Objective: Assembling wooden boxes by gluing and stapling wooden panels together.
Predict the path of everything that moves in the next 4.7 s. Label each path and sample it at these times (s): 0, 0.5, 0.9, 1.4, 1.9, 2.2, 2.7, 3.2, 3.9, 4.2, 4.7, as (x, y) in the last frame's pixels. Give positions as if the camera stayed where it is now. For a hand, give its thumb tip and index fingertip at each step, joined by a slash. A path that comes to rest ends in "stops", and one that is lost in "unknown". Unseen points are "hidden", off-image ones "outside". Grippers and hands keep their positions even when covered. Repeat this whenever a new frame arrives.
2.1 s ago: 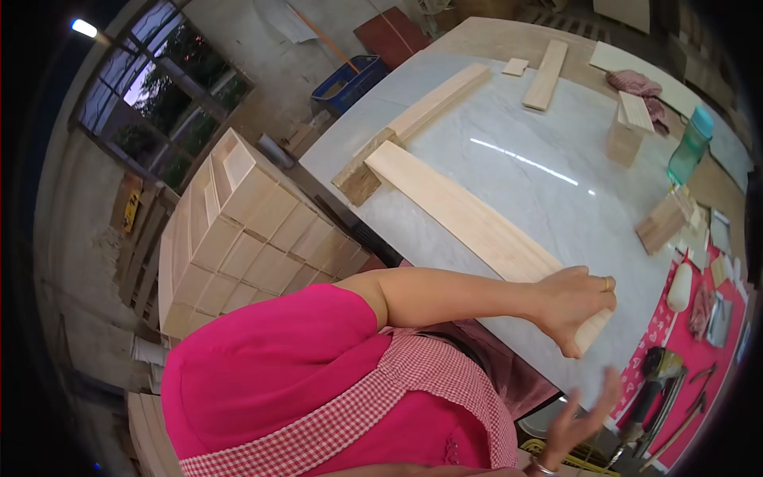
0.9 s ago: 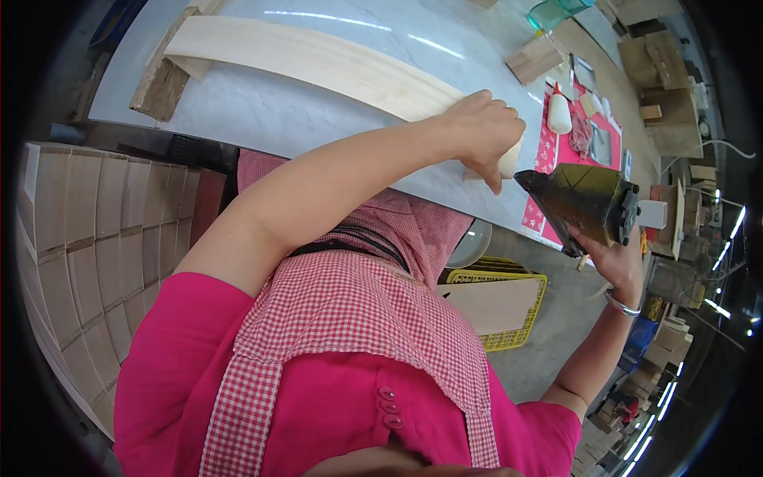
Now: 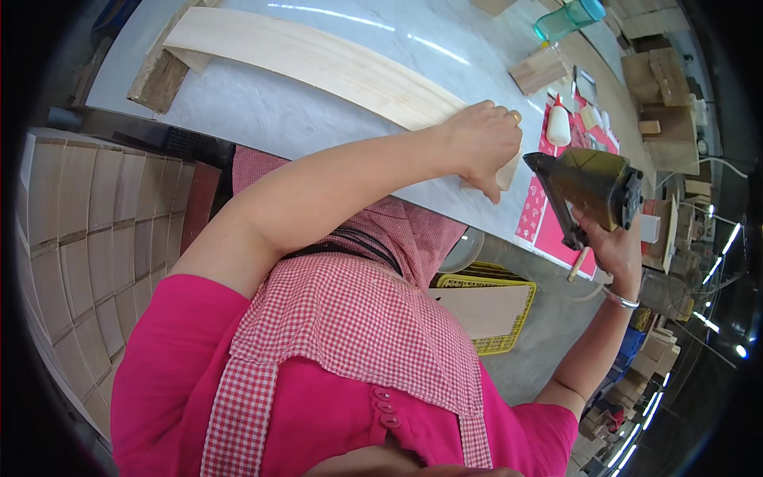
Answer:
long wooden board with two short end pieces: (346, 67) (344, 68) (345, 68) (348, 72) (345, 64) (359, 118) (381, 146) (372, 138) (402, 140) stops
pneumatic staple gun: (587, 194) (581, 175) (582, 172) (584, 167) (600, 197) (574, 206) (585, 202) stops
white glue bottle with red nozzle: (558, 125) (558, 125) (558, 125) (558, 125) (558, 125) (558, 125) (556, 126) (602, 155) (325, 90) (333, 84) (355, 50)
left hand: (488, 192)/(495, 146) (488, 195)/(494, 148) (488, 196)/(493, 148) (487, 197)/(493, 149) (439, 124)/(438, 74) (395, 155)/(410, 139) (371, 172)/(387, 135) (403, 176)/(413, 140) (405, 152)/(401, 118) (407, 154)/(403, 118) (402, 157)/(399, 110)
right hand: (572, 215)/(587, 193) (570, 199)/(585, 177) (571, 203)/(591, 175) (571, 198)/(586, 172) (584, 218)/(595, 202) (556, 227)/(575, 211) (545, 129)/(567, 136) (603, 169)/(597, 166) (329, 101)/(371, 55) (331, 94)/(378, 52) (353, 50)/(388, 23)

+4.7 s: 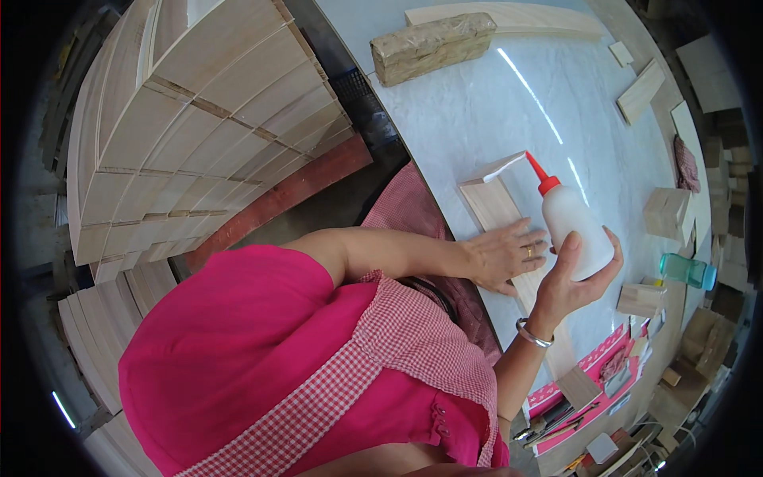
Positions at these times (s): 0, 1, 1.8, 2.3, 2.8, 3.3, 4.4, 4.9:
long wooden board with two short end pieces: (528, 284) (541, 284) (550, 303) (548, 301) (555, 343) stops
white glue bottle with red nozzle: (575, 229) (572, 429) (573, 428) (578, 426) (604, 371) (614, 344) stops
left hand: (517, 293)/(542, 259) (483, 236)/(513, 225) (503, 275)/(538, 256) (500, 271)/(538, 255) (578, 283)/(585, 256) (639, 313)/(636, 334) (555, 374)/(541, 362) (543, 361)/(533, 344)
right hand: (575, 230)/(605, 227) (571, 445)/(576, 437) (577, 440)/(584, 435) (586, 434)/(591, 431) (600, 375)/(601, 386) (614, 378)/(631, 379) (395, 384)/(390, 382) (425, 359)/(410, 384)

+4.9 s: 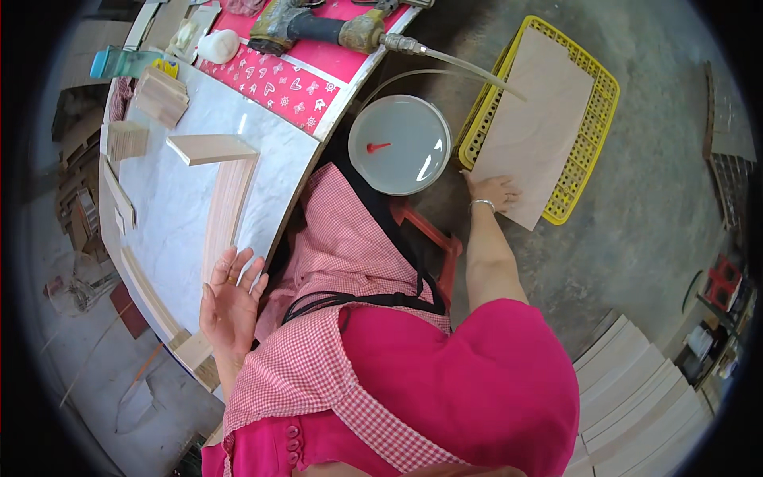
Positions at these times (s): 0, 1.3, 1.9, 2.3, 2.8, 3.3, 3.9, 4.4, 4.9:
thin pinkish plywood panel: (534, 124) (412, 25) (164, 331) (135, 232) (169, 213) stops
long pale wooden plank: (147, 298) (147, 298) (147, 298) (147, 298) (147, 298) (164, 300) (122, 307) (144, 302) (180, 325)
left hand: (201, 286)/(231, 248) (172, 328)/(195, 252) (180, 330)/(179, 302) (144, 251)/(146, 228) (165, 236)/(170, 226) (175, 308)/(173, 318) (145, 336)/(138, 345) (142, 356)/(129, 348) (221, 304)/(156, 281)
right hand: (470, 175)/(513, 179) (556, 222)/(562, 193) (181, 243)/(190, 238) (189, 177)/(201, 169) (219, 211)/(229, 215) (257, 219)/(274, 225) (263, 245)/(266, 244) (160, 184)/(170, 191) (195, 238)/(196, 223)

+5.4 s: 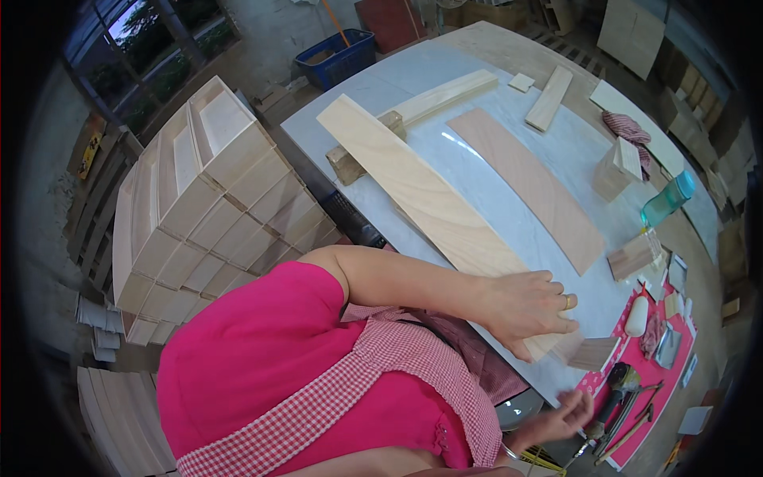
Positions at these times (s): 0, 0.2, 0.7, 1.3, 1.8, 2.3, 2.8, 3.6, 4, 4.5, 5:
long wooden board with two short end pieces: (560, 343) (560, 343) (564, 343) (503, 282) (501, 277) (488, 271) (519, 281) (509, 278) (497, 270) (493, 269) (480, 260)
long pale wooden plank: (439, 215) (435, 207) (457, 215) (499, 254) (503, 249) (491, 248) (498, 252) (495, 251) (494, 250) stops
left hand: (523, 358)/(567, 325) (519, 352)/(560, 318) (535, 343)/(572, 306) (547, 347)/(583, 317) (550, 342)/(587, 313) (538, 346)/(575, 315) (544, 342)/(579, 309) stops
right hand: (576, 393)/(590, 390) (581, 378)/(599, 378) (539, 346)/(543, 342) (528, 338)/(566, 321) (528, 337)/(567, 320) (520, 340)/(560, 325) (538, 349)/(561, 346) (540, 352)/(560, 348) (547, 346)/(583, 339) (544, 344)/(589, 331) (528, 377)/(566, 365)

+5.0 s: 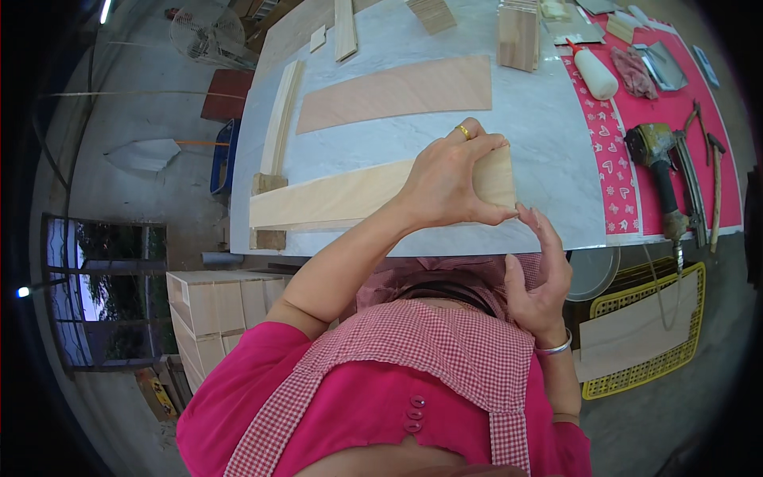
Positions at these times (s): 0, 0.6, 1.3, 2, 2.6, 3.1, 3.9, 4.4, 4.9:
long wooden board with two short end pieces: (340, 224) (367, 221) (369, 219) (376, 217) (377, 215) (377, 215) (370, 217) (409, 215) (370, 234)
pneumatic staple gun: (663, 173) (663, 173) (681, 154) (592, 199) (588, 186) (558, 131) (578, 116) (709, 209) (682, 133)
long pale wooden plank: (372, 193) (377, 189) (363, 182) (366, 180) (364, 179) (365, 179) (357, 184) (398, 167) (351, 198)
left hand: (502, 211)/(498, 146) (517, 209)/(512, 148) (535, 205)/(520, 152) (527, 204)/(519, 146) (525, 205)/(511, 150) (525, 206)/(505, 151) (518, 215)/(493, 170) (449, 219)/(441, 209) (347, 249)/(364, 243)
right hand: (514, 258)/(535, 211) (680, 194)/(680, 192) (679, 167)/(691, 157) (637, 221)/(652, 154) (635, 212)/(646, 154) (603, 153)/(611, 118) (619, 141)/(614, 92) (722, 225)/(733, 202) (707, 165)/(716, 135)

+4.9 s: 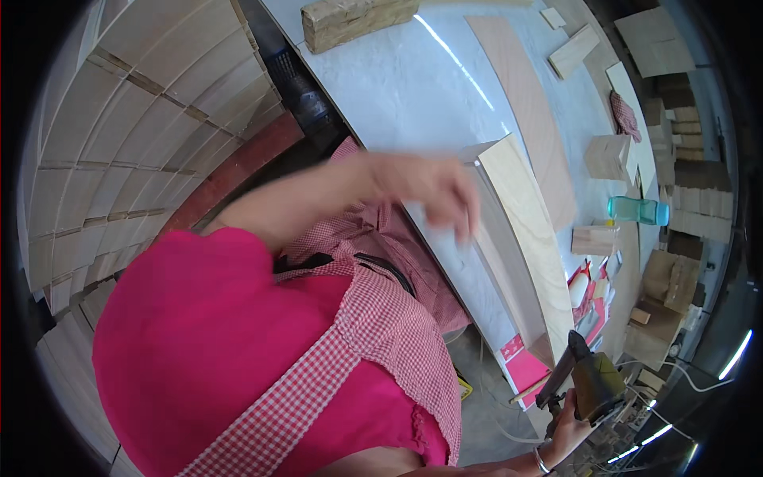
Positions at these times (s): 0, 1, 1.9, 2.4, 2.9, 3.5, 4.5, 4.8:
long wooden board with two short end pieces: (508, 268) (493, 242) (492, 234) (492, 233) (492, 238) (495, 249) (474, 241) (460, 234)
pneumatic staple gun: (589, 384) (602, 231) (598, 240) (613, 198) (610, 193) (604, 227) (632, 321) (560, 371)
long pale wooden plank: (536, 238) (537, 247) (531, 244) (535, 240) (533, 243) (539, 255) (540, 221) (523, 194)
left hand: (461, 228)/(468, 236) (520, 160)/(504, 156) (483, 195)/(523, 156) (482, 194)/(522, 155) (478, 199)/(520, 158) (475, 175)/(500, 150) (456, 152)/(462, 133) (424, 106)/(409, 94)
right hand: (574, 393)/(585, 391) (582, 270)/(617, 236) (579, 280)/(605, 246) (595, 218)/(612, 218) (590, 210)/(606, 208) (574, 267)/(613, 234) (620, 332)/(634, 332) (547, 374)/(563, 370)

